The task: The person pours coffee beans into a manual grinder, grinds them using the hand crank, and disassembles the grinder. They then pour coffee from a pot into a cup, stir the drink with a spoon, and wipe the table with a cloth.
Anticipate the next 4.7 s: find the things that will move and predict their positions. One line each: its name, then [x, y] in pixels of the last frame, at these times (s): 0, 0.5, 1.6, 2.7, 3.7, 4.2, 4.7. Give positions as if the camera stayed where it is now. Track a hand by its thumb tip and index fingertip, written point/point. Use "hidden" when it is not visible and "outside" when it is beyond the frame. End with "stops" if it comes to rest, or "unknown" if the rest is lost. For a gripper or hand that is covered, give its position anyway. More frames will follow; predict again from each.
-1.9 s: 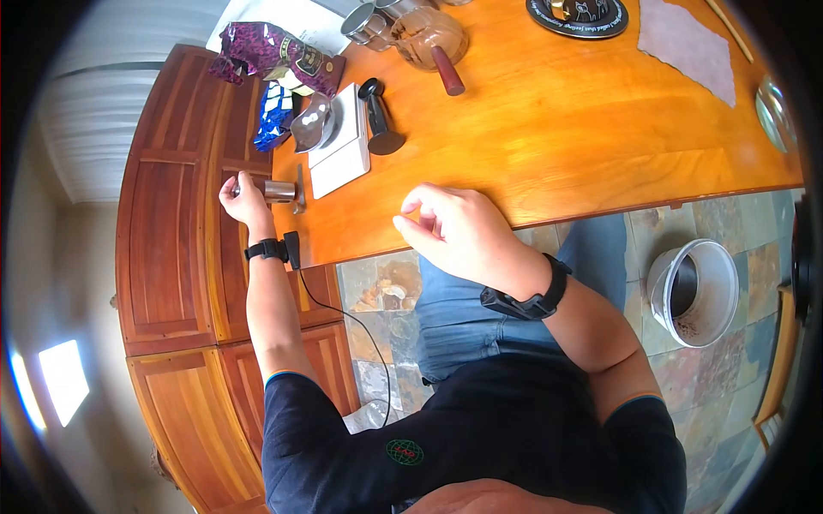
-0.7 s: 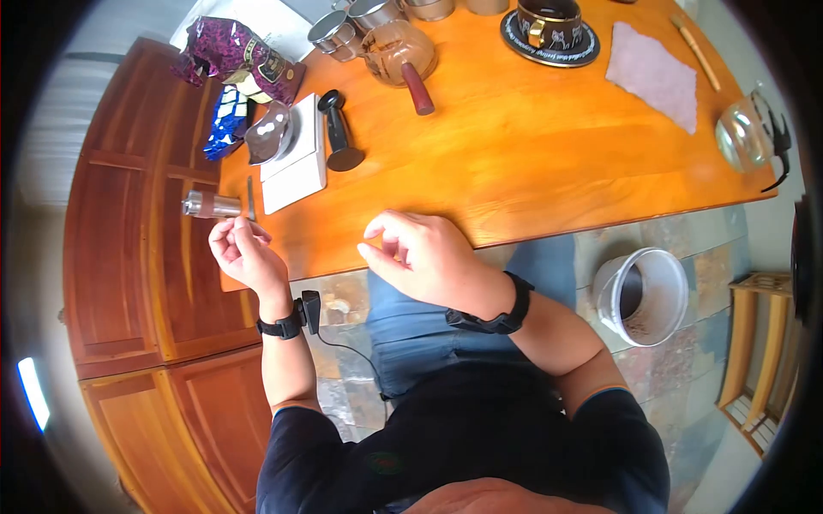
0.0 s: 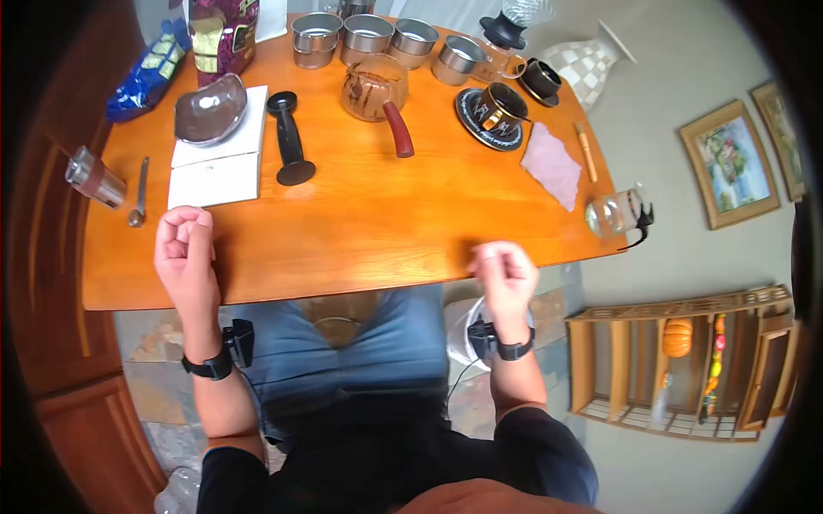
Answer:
clear glass kettle with black handle: [616, 215] [616, 215] [613, 214] [616, 156] [443, 77] [439, 81] [444, 86]
left hand: [202, 215]/[198, 213] [201, 227]/[195, 226] [191, 227]/[188, 225] [197, 227]/[191, 228] [200, 232]/[191, 231] unknown
right hand: [485, 251]/[481, 251] [652, 252]/[654, 252] [654, 225]/[637, 235] [675, 158]/[661, 178] [478, 19]/[489, 47] [463, 24]/[470, 59] [460, 31]/[470, 61]

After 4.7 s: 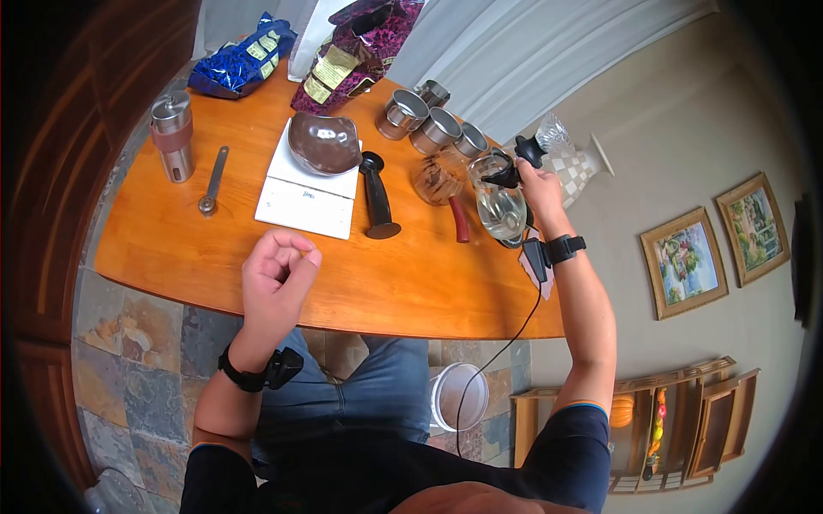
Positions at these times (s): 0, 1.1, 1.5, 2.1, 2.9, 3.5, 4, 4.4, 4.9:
clear glass kettle with black handle: [499, 197] [499, 197] [499, 196] [500, 195] [592, 299] [591, 313] [588, 306] stops
right hand: [519, 159]/[514, 180] [517, 157]/[516, 180] [517, 155]/[517, 180] [522, 157]/[519, 182] [626, 302]/[616, 317] [612, 321]/[605, 324] [607, 317]/[599, 319] [608, 330]/[601, 329] [503, 291]/[504, 277]

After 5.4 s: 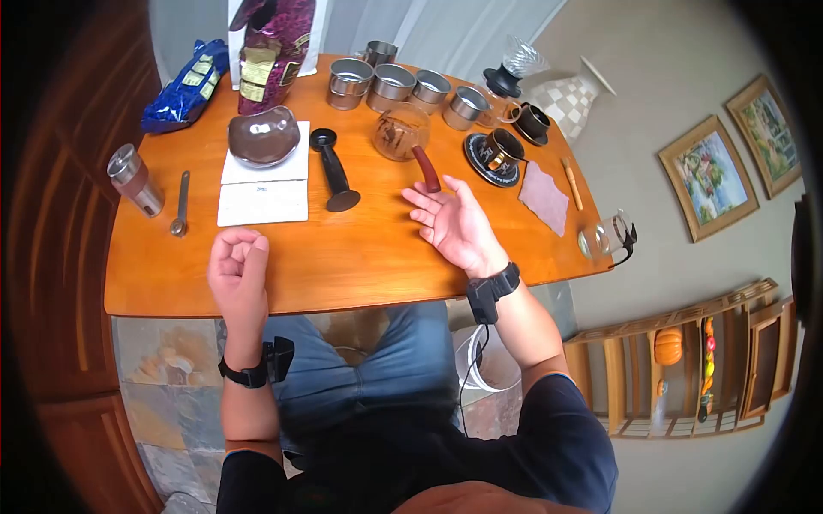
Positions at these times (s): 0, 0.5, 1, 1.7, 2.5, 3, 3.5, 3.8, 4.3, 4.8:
glass coffee pot with red-brown handle: [401, 132] [400, 130] [471, 204] [492, 231] [502, 223] [529, 212] [505, 226] [513, 223] [507, 221] [487, 235]
right hand: [446, 176]/[417, 185] [431, 157]/[410, 172] [497, 274]/[479, 275] [516, 285]/[499, 293] [520, 283]/[503, 290] [537, 275]/[521, 281] [526, 287]/[510, 293] [528, 282]/[513, 288] [522, 282]/[509, 288] [517, 289]/[502, 294]

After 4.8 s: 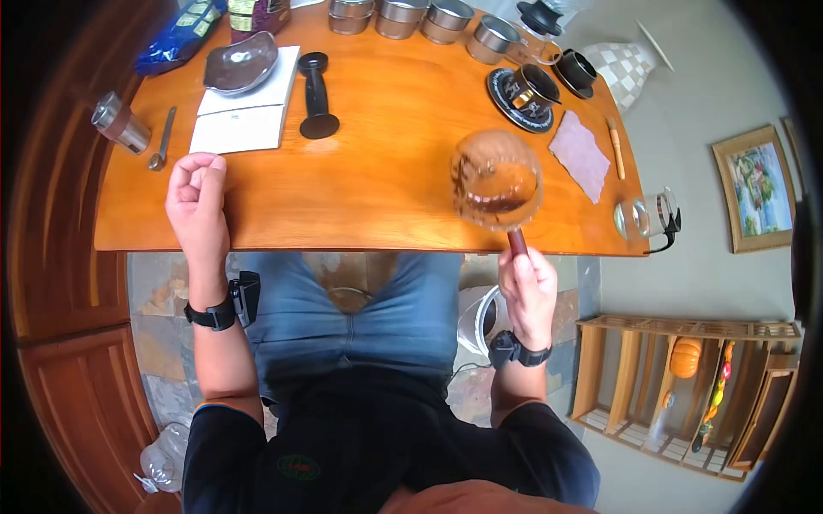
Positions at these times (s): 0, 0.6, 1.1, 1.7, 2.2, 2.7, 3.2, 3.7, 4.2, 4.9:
glass coffee pot with red-brown handle: [496, 181] [510, 187] [510, 176] [471, 192] [492, 197] [504, 186] [479, 192] [505, 184] [499, 182] [475, 213]
right hand: [522, 255]/[503, 258] [539, 257]/[517, 256] [545, 247]/[518, 243] [522, 255]/[497, 254] [538, 250]/[518, 258] [553, 234]/[533, 244] [538, 224]/[524, 238] [557, 228]/[539, 239] [544, 232]/[529, 235] [530, 259]/[519, 256]

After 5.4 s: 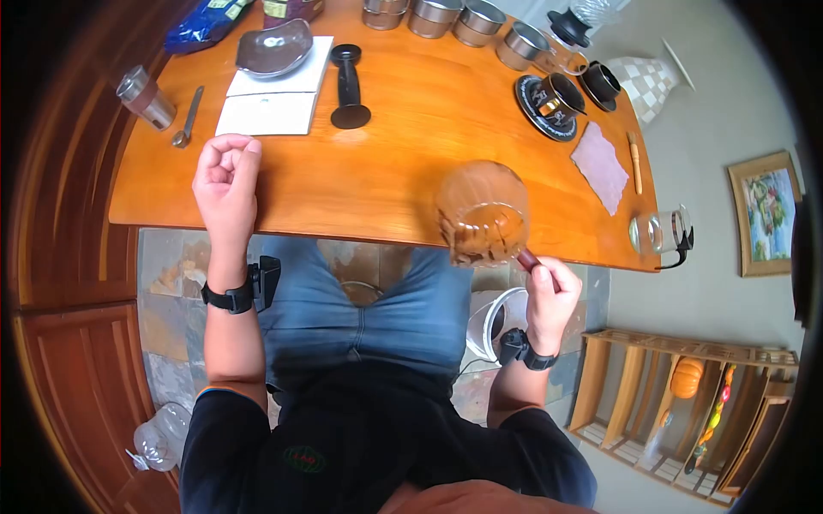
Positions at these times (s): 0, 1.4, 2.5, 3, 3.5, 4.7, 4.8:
glass coffee pot with red-brown handle: [482, 213] [516, 186] [493, 209] [489, 210] [517, 174] [493, 190] [492, 202]
right hand: [535, 267]/[526, 259] [553, 246]/[538, 243] [545, 263]/[529, 263] [541, 264]/[527, 263] [554, 242]/[536, 243] [544, 247]/[527, 248] [545, 252]/[528, 256]

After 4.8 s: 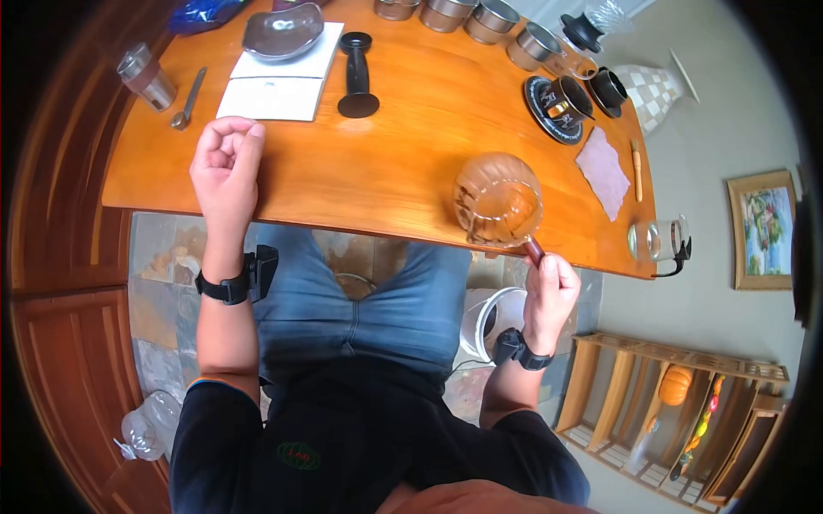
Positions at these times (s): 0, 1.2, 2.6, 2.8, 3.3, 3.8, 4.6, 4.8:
glass coffee pot with red-brown handle: [498, 200] [518, 204] [496, 215] [528, 196] [515, 201] [523, 194] [501, 198] [523, 196]
right hand: [548, 254]/[530, 257] [560, 265]/[547, 262] [550, 267]/[539, 264] [567, 255]/[553, 256] [556, 260]/[545, 257] [563, 254]/[547, 254] [553, 259]/[536, 253] [567, 256]/[547, 265]

